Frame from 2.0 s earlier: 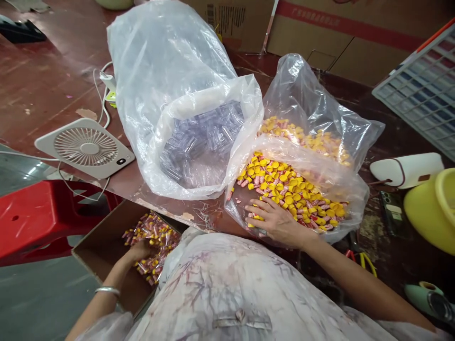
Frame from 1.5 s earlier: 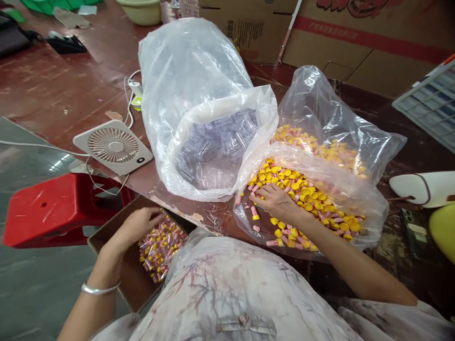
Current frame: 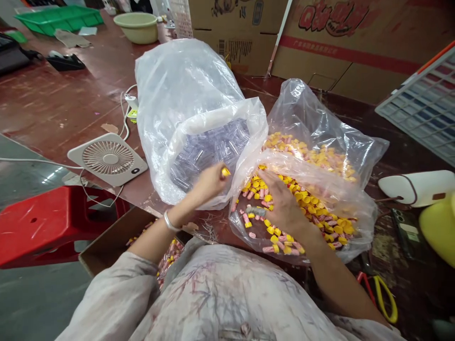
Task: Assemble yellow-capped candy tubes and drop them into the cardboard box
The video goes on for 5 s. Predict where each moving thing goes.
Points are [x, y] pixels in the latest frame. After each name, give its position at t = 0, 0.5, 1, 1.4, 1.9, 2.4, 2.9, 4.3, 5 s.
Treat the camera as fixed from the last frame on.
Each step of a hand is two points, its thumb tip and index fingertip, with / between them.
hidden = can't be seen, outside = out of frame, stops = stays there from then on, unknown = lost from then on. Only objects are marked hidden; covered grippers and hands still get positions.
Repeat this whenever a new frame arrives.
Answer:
bunch of yellow-capped candy tubes: [225, 173] [207, 162] [216, 191] [236, 216] [218, 180] [205, 174] [226, 209] [199, 185] [210, 195]
left hand: [226, 180]/[228, 175] [204, 163]/[203, 164] [234, 200]/[235, 191] [240, 207]/[252, 202] [224, 184]/[230, 171] [209, 176]/[211, 171] [240, 217]/[239, 213] [195, 182]/[197, 186] [228, 202]/[224, 195]
right hand: [258, 201]/[256, 179] [252, 216]/[247, 216] [257, 194]/[260, 186] [249, 209]/[244, 191] [248, 208]/[248, 183] [255, 208]/[248, 205] [260, 207]/[250, 200] [281, 217]/[272, 211] [264, 205]/[267, 198]

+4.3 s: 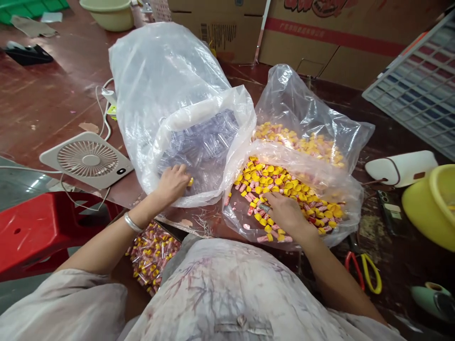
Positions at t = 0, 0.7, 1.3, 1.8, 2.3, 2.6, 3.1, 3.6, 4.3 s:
bunch of yellow-capped candy tubes: [190, 182] [200, 191] [222, 198] [164, 236] hidden hidden hidden hidden hidden
bunch of yellow-capped candy tubes: hidden hidden hidden hidden hidden hidden [223, 196] [231, 200] [198, 177]
left hand: [185, 179]/[188, 183] [219, 197]/[215, 190] [235, 211]/[238, 202] [184, 247]/[187, 235] unknown
right hand: [274, 207]/[265, 201] [255, 196]/[258, 189] [238, 210]/[232, 188] [249, 205]/[242, 185] [248, 212]/[241, 206] [249, 207]/[241, 203] [232, 195]/[227, 185] [236, 213]/[231, 190] [244, 195]/[240, 188]

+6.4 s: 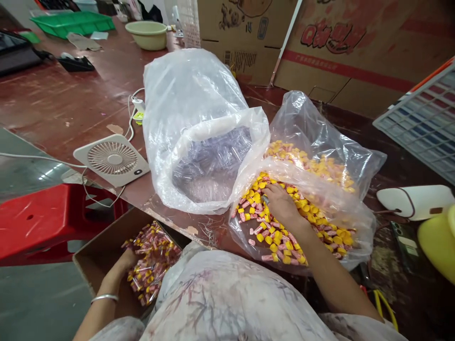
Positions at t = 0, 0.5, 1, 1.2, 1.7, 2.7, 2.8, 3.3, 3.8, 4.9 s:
bunch of yellow-capped candy tubes: hidden hidden hidden hidden hidden [221, 175] [222, 176] [203, 187] [235, 206] [225, 179]
left hand: [152, 247]/[146, 247] [178, 157]/[173, 152] unknown
right hand: [272, 199]/[261, 192] [270, 204]/[257, 199] [269, 200]/[259, 201] [269, 200]/[261, 200] [271, 197]/[270, 188] [281, 202]/[277, 186] [288, 204]/[278, 194] [278, 202]/[268, 201] [261, 200]/[257, 193] [281, 209]/[268, 204]

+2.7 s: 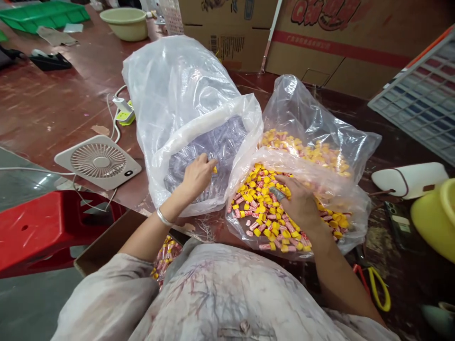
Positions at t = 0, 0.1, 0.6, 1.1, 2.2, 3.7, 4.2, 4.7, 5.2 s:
bunch of yellow-capped candy tubes: [215, 170] [215, 171] [195, 183] [228, 200] [219, 174] hidden hidden hidden hidden
left hand: [208, 170]/[216, 168] [209, 168]/[215, 167] [215, 188]/[210, 182] [247, 205]/[249, 200] [221, 177]/[224, 175] [162, 248]/[150, 250] [189, 195]/[192, 199] [236, 214]/[230, 202] [241, 208]/[237, 202]
right hand: [276, 192]/[272, 177] [284, 194]/[274, 184] [274, 193]/[263, 192] [254, 192]/[250, 185] [277, 199]/[264, 195] [266, 200]/[261, 196] [267, 198]/[258, 189] [246, 203]/[243, 191] [238, 213]/[228, 194]

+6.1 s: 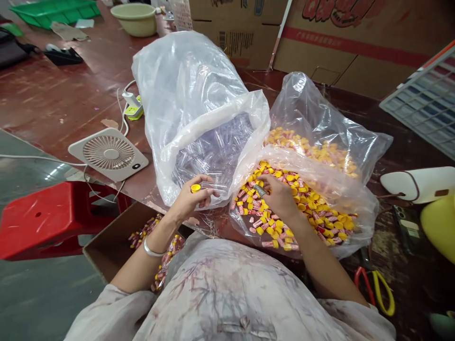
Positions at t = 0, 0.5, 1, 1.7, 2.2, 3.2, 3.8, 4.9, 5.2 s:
bunch of yellow-capped candy tubes: [196, 189] [233, 202] [211, 188] [201, 192] [226, 203] hidden hidden hidden hidden
left hand: [215, 190]/[211, 183] [248, 207]/[247, 203] [216, 194]/[215, 193] [217, 201]/[215, 196] [242, 215]/[234, 213] unknown
right hand: [261, 189]/[255, 182] [245, 206]/[241, 187] [254, 203]/[250, 178] [252, 216]/[241, 211] [244, 210]/[241, 198] [281, 209]/[268, 209] [264, 198]/[255, 185] [263, 187]/[252, 179] [258, 186]/[255, 182]

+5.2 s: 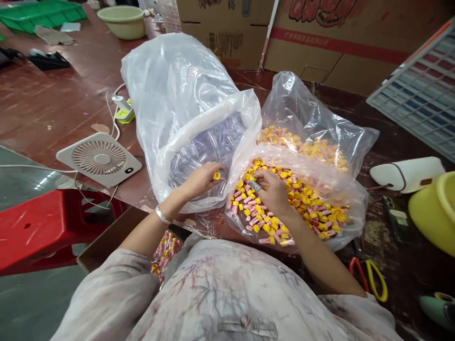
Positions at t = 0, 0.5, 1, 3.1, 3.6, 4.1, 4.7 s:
bunch of yellow-capped candy tubes: [216, 176] [222, 195] [215, 199] hidden hidden hidden hidden
yellow-capped candy tube: hidden hidden hidden hidden hidden [240, 188] [226, 189]
left hand: [224, 180]/[228, 177] [237, 200]/[234, 201] [223, 206]/[226, 201] [149, 222]/[145, 226] [206, 175]/[209, 178] [234, 202]/[231, 193] [233, 193]/[231, 189]
right hand: [253, 184]/[250, 181] [233, 207]/[228, 190] [243, 216]/[239, 193] [248, 207]/[241, 208] [260, 201]/[250, 198] [248, 186]/[249, 177] [248, 202]/[244, 180]

